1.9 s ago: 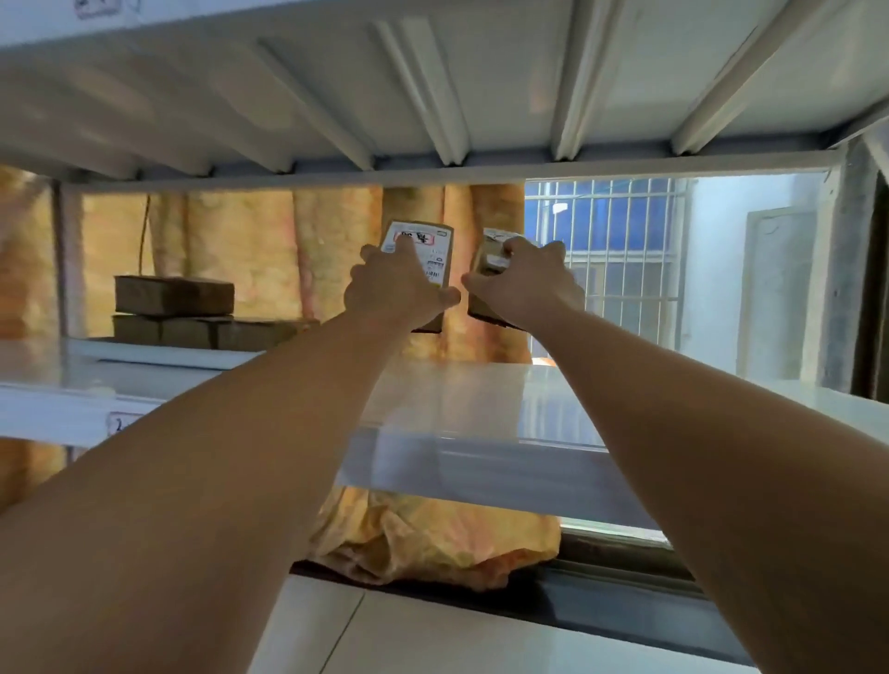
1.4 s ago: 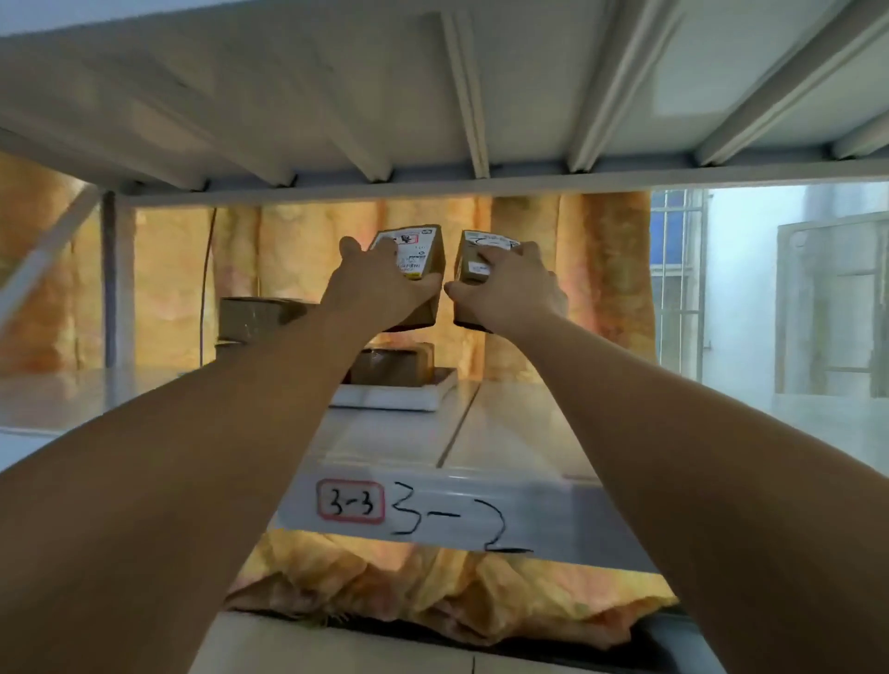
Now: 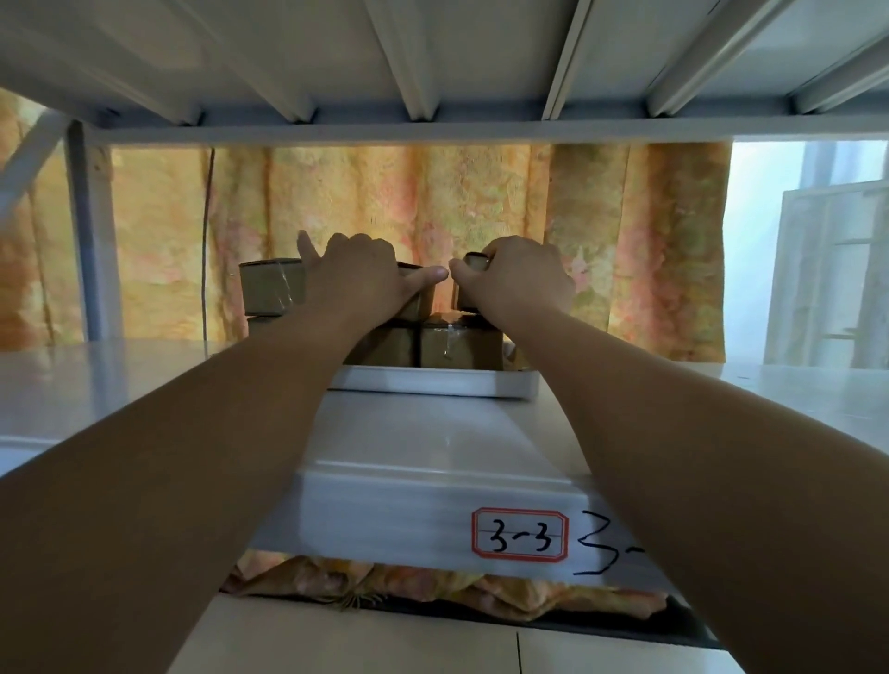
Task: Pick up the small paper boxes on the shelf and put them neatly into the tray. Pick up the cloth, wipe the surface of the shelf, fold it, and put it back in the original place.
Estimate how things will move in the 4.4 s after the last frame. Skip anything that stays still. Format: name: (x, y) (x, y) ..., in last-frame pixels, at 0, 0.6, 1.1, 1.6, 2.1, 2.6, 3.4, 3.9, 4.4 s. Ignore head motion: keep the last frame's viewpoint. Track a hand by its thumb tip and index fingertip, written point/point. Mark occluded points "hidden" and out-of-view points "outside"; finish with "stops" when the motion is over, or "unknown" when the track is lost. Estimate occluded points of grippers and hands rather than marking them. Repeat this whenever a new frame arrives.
small brown cardboard box: (486, 283) (478, 289) (471, 290) (465, 291) (463, 291) (464, 290) (448, 292) stops
left hand: (441, 266)/(376, 271) (419, 305)/(389, 246) (418, 268)/(397, 253) (411, 286)/(396, 257) (398, 256)/(388, 258) (379, 260)/(386, 246) (601, 281)/(617, 257) outside outside
right hand: (461, 256)/(483, 273) (431, 256)/(474, 262) (431, 257)/(470, 257) (434, 267)/(476, 258) (439, 271)/(479, 254) (439, 273)/(484, 247) (615, 281)/(616, 270) outside outside

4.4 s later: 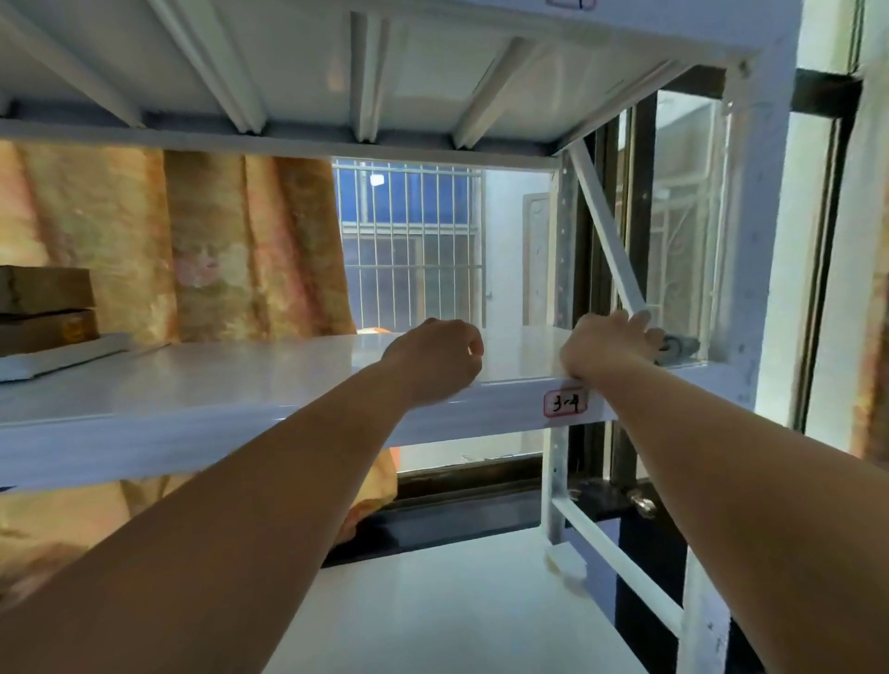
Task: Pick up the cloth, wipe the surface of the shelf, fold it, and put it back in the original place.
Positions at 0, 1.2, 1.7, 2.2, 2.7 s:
green cloth: (670, 347) (342, 312) (291, 289) (290, 285) (300, 359)
left hand: (469, 348)/(481, 357) (324, 249)/(343, 257) (312, 275)/(280, 219) (222, 261)/(233, 245) (199, 300)/(231, 291)
right hand: (583, 349)/(596, 341) (353, 250)/(342, 276) (309, 275)/(299, 245) (372, 268)/(354, 247) (333, 271)/(313, 262)

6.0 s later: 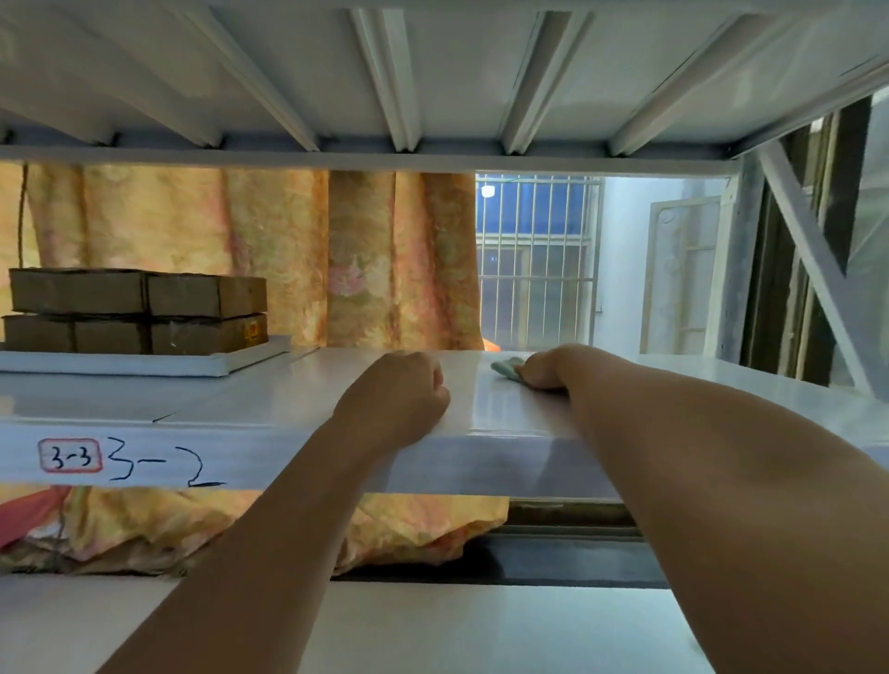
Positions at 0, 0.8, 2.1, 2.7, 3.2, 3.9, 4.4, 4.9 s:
green cloth: (517, 368) (683, 406) (616, 361) (717, 381) (875, 419) (539, 399) (453, 383) (389, 388)
left hand: (436, 379)/(439, 383) (443, 380)/(419, 355) (623, 375)/(644, 364) (678, 383)/(663, 380) (665, 380)/(667, 359) (353, 365)/(371, 349) (300, 389)/(317, 361) (343, 369)/(357, 344)
right hand: (506, 365)/(530, 368) (528, 375)/(552, 394) (592, 367)/(591, 361) (719, 383)/(735, 388) (673, 393)/(675, 401) (388, 388)/(402, 397) (308, 388)/(318, 402) (360, 378)/(363, 373)

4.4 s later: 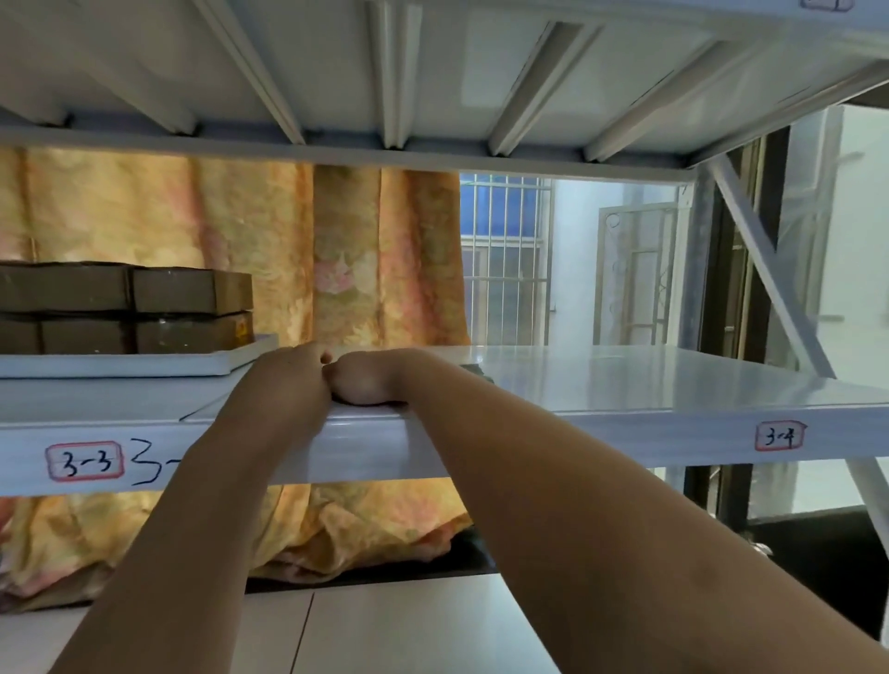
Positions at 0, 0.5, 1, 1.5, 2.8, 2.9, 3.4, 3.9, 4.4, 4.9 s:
green cloth: (469, 371) (397, 380) (369, 356) (460, 356) (622, 393) (586, 383) (572, 346) (536, 316) (524, 370) (518, 377)
left hand: (319, 382)/(330, 354) (364, 360)/(372, 336) (367, 369)/(359, 361) (359, 372)/(354, 380) (565, 379)/(570, 349) (565, 372)/(573, 371) (501, 286)/(503, 284) (465, 263)/(458, 258) (462, 378)/(443, 364) (463, 376)/(481, 392)
right hand: (329, 380)/(333, 395) (370, 370)/(368, 366) (370, 359)/(382, 360) (463, 364)/(472, 366) (573, 380)/(569, 403) (579, 394)/(567, 405) (660, 361)/(640, 360) (629, 305)/(620, 305) (604, 367)/(587, 364) (585, 320)/(564, 319)

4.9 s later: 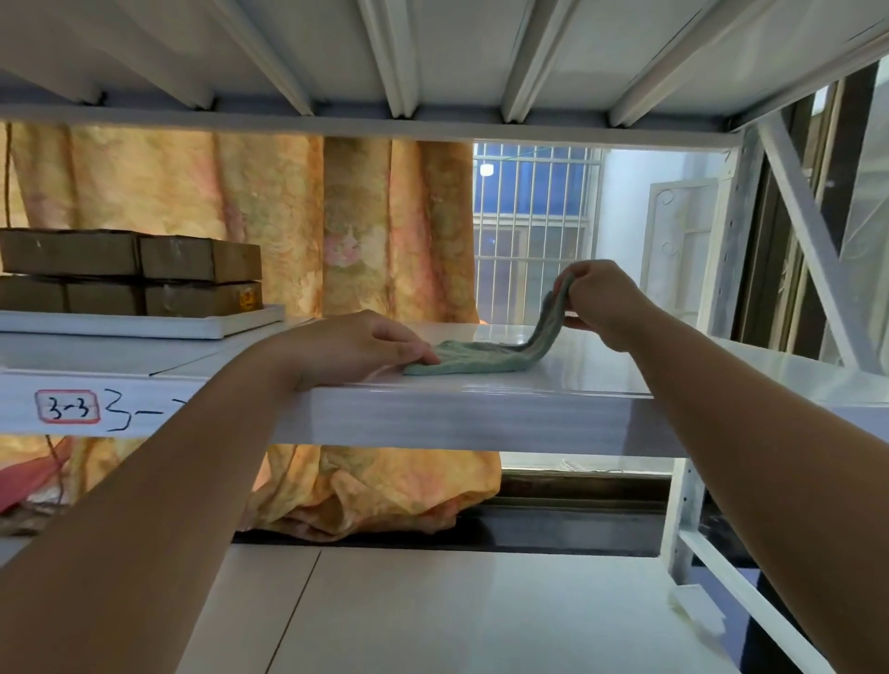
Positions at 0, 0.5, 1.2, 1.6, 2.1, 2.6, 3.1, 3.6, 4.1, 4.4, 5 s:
green cloth: (493, 354) (449, 356) (435, 352) (431, 359) (446, 355) (454, 348) (461, 335) (465, 347) (466, 352) (467, 348) (392, 308)
left hand: (427, 349)/(445, 366) (413, 355)/(416, 314) (406, 358)/(429, 335) (401, 355)/(429, 331) (406, 347)/(431, 339) (418, 347)/(426, 352) (417, 303)/(428, 302) (444, 325)/(447, 314) (439, 338)/(434, 348) (440, 348)/(419, 357) (360, 306)/(380, 300)
right hand: (578, 298)/(552, 296) (430, 316)/(408, 305) (410, 316)/(405, 334) (449, 357)/(429, 354) (489, 360)/(447, 359) (496, 331)/(480, 320) (508, 292)/(489, 287) (496, 320)/(493, 328) (500, 332)/(513, 349) (483, 342)/(477, 332) (423, 296)/(399, 285)

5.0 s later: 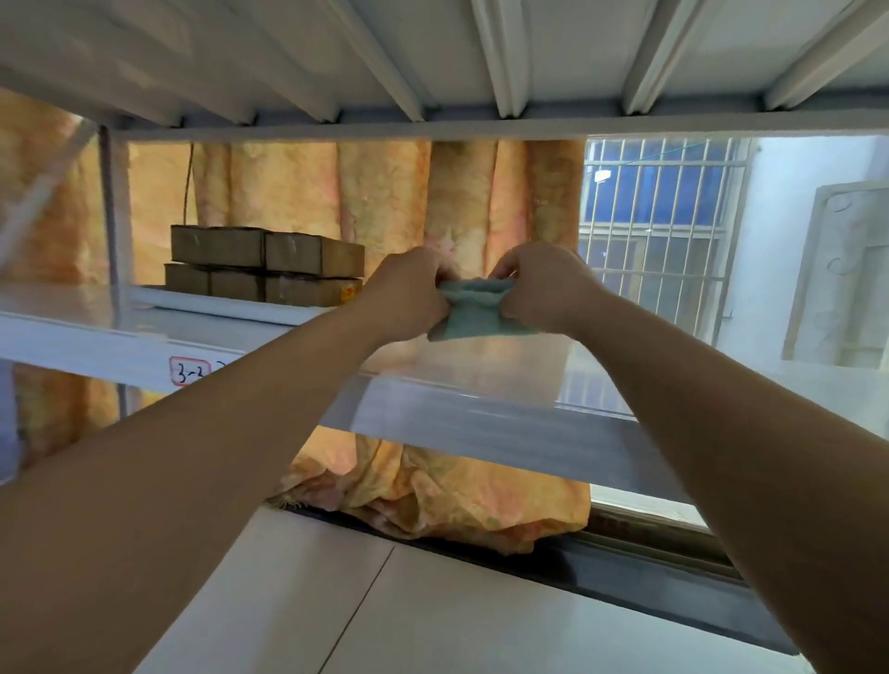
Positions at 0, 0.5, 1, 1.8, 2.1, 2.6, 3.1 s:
green cloth: (475, 308) (311, 270) (253, 281) (267, 292) (264, 298) stops
left hand: (443, 305)/(463, 300) (280, 255)/(296, 250) (226, 276)/(233, 274) (235, 292)/(252, 283) (235, 292)/(250, 290) (240, 310)/(253, 308) (236, 315)/(264, 291)
right hand: (509, 298)/(485, 285) (345, 266)/(344, 256) (276, 286)/(272, 272) (287, 299)/(295, 296) (285, 293)/(296, 299) (271, 315)/(300, 320) (284, 319)/(279, 295)

